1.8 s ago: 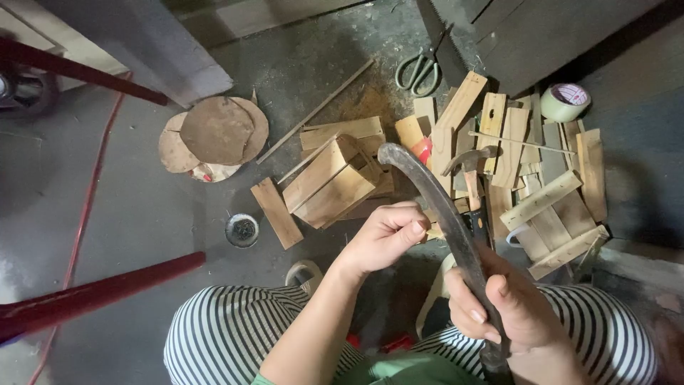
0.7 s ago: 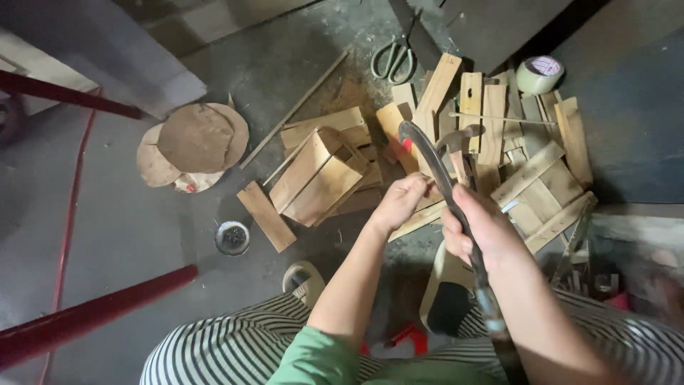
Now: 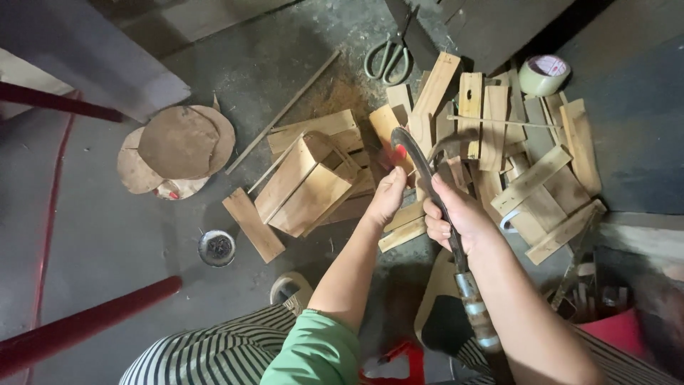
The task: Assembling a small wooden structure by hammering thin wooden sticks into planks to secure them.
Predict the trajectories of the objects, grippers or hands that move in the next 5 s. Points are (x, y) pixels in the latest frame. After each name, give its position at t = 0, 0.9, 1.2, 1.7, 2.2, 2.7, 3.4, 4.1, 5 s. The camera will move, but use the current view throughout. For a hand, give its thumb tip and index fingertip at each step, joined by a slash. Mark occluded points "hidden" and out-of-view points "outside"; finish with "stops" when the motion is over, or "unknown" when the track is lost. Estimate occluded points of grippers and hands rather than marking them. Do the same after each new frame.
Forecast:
curved billhook knife: (455, 244) (454, 246) (457, 257) (466, 255) (478, 282) (466, 325) (449, 252) (455, 294) (455, 294)
long thin bamboo strip: (411, 173) (410, 171) (411, 179) (410, 170) (445, 166) (403, 274) (382, 209) (352, 165) (356, 152)
thin bamboo sliver: hidden hidden hidden hidden hidden hidden (348, 256) (354, 254) (419, 183)
left hand: (400, 170)/(409, 189) (400, 168)/(411, 185) (402, 177)/(414, 191) (386, 190)/(386, 174) (407, 210)/(414, 223) (457, 203)/(446, 188) (346, 147)/(353, 143) (329, 144)/(335, 140) (350, 151)/(370, 144)
right hand: (437, 157)/(439, 208) (434, 168)/(439, 215) (433, 170)/(436, 218) (449, 163)/(452, 217) (481, 203)/(471, 268) (443, 238)/(438, 276) (429, 225)/(452, 206) (403, 220)/(394, 215) (418, 208)/(432, 192)

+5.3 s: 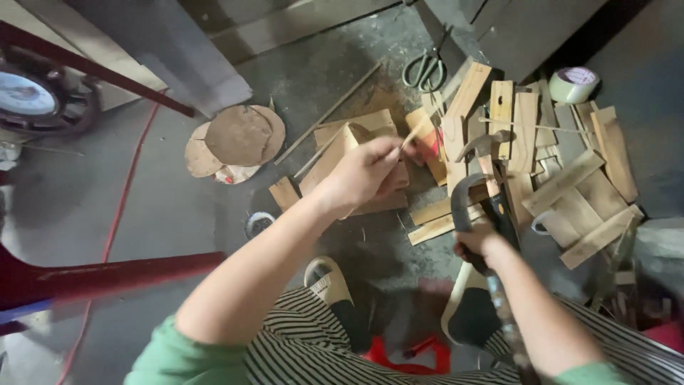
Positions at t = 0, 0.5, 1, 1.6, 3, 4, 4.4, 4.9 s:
curved billhook knife: (481, 260) (436, 257) (411, 281) (490, 254) (409, 280) (447, 264) (503, 243) (448, 256)
long thin bamboo strip: (411, 136) (430, 197) (465, 180) (427, 213) (427, 195) (412, 207) (396, 195) (359, 194)
left hand: (398, 152)/(413, 156) (374, 238)/(398, 239) (359, 251)/(381, 241) (343, 257)/(354, 261) (356, 245)/(368, 240) (351, 243)/(372, 241) (341, 240)/(351, 248) (378, 193)/(376, 192)
right hand: (459, 236)/(458, 245) (420, 224)/(416, 162) (398, 278)/(377, 255) (482, 225)/(478, 141) (403, 275)/(407, 205) (435, 251)/(428, 178) (494, 210)/(479, 150) (438, 229)/(421, 193)

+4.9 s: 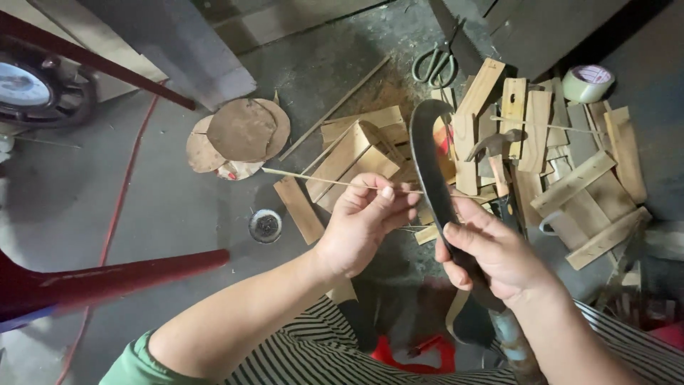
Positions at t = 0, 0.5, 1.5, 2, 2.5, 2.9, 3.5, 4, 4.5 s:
curved billhook knife: (462, 255) (479, 266) (442, 278) (480, 268) (424, 282) (507, 261) (428, 275) (430, 278) (425, 286)
long thin bamboo strip: (369, 187) (428, 205) (470, 198) (439, 179) (447, 201) (429, 201) (447, 205) (442, 210) (443, 215)
left hand: (389, 186)/(387, 185) (368, 203)/(366, 220) (393, 236)/(405, 240) (363, 231)/(380, 226) (385, 236)/(398, 241) (370, 231)/(388, 227) (380, 242)/(387, 248) (381, 244)/(383, 251) (384, 244)/(404, 243)
right hand: (450, 226)/(433, 187) (469, 242)/(447, 198) (430, 267)/(439, 187) (466, 253)/(459, 175) (411, 280)/(413, 202) (497, 238)/(500, 160) (420, 277)/(427, 191) (422, 282)/(429, 194) (416, 293)/(426, 202)

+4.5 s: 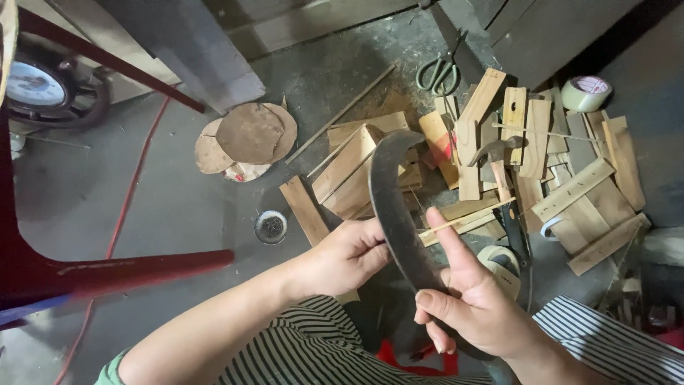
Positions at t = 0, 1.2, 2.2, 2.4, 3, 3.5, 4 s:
curved billhook knife: (432, 293) (424, 287) (475, 271) (474, 272) (473, 274) (443, 287) (471, 272)
long thin bamboo strip: (449, 224) (439, 224) (426, 209) (427, 213) (435, 218) (476, 198) (451, 219)
left hand: (391, 251)/(411, 251) (390, 248)/(398, 257) (379, 233)/(391, 232) (381, 237)/(392, 234) (396, 233)/(401, 234) (394, 237)/(403, 240) (371, 246)/(391, 249)
right hand: (424, 300)/(432, 210) (415, 292)/(427, 204) (458, 276)/(468, 194) (456, 277)/(462, 188) (457, 284)/(455, 196) (425, 296)/(438, 199) (461, 287)/(465, 192)

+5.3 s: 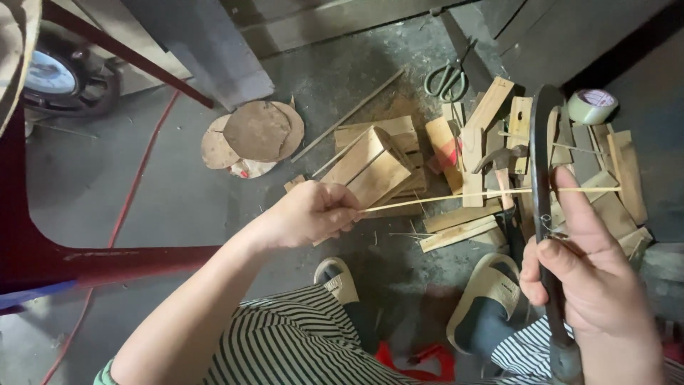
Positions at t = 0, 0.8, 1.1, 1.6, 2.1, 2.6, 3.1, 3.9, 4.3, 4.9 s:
curved billhook knife: (548, 267) (485, 279) (487, 278) (493, 270) (476, 267) (458, 286) stops
long thin bamboo strip: (486, 194) (427, 208) (426, 210) (393, 214) (349, 190) (373, 189) (348, 197) (391, 239) (411, 230) (414, 223)
left hand: (353, 217)/(355, 222) (353, 185)/(353, 178) (342, 184)/(350, 179) (325, 150)/(328, 158) (292, 140)/(297, 144) (287, 140)/(292, 144) (287, 144)/(295, 146) (327, 173)/(337, 173) (337, 186)/(343, 193) (326, 185)/(335, 208)
right hand: (544, 246)/(553, 172) (472, 258)/(474, 192) (476, 254)/(480, 190) (489, 239)/(485, 186) (455, 241)/(465, 230) (416, 226)/(410, 219) (431, 268)/(425, 235) (497, 207)/(473, 210) (508, 184)/(488, 193) (519, 172)/(489, 201)

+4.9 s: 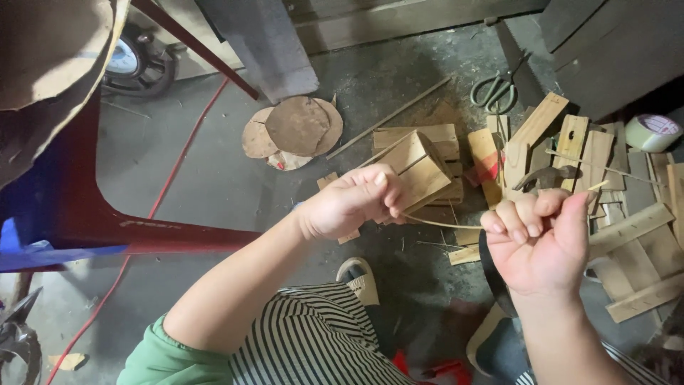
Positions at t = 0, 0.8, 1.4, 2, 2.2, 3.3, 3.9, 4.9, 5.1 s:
long thin bamboo strip: (465, 227) (466, 226) (470, 243) (481, 226) (496, 225) (542, 249) (504, 240) (462, 242) (447, 240)
left hand: (380, 177)/(385, 201) (379, 181)/(376, 208) (391, 212)/(388, 231) (392, 203)/(400, 222) (387, 212)/(392, 230) (417, 264)/(428, 244) (405, 211)/(400, 208) (345, 165)/(344, 169) (346, 160)/(333, 164)
right hand: (585, 188)/(549, 214) (610, 197)/(562, 239) (621, 209)/(573, 256) (609, 197)/(576, 207) (625, 183)/(616, 198) outside/(656, 261) (656, 240)/(587, 273) (459, 174)/(459, 197) (447, 173)/(443, 200)

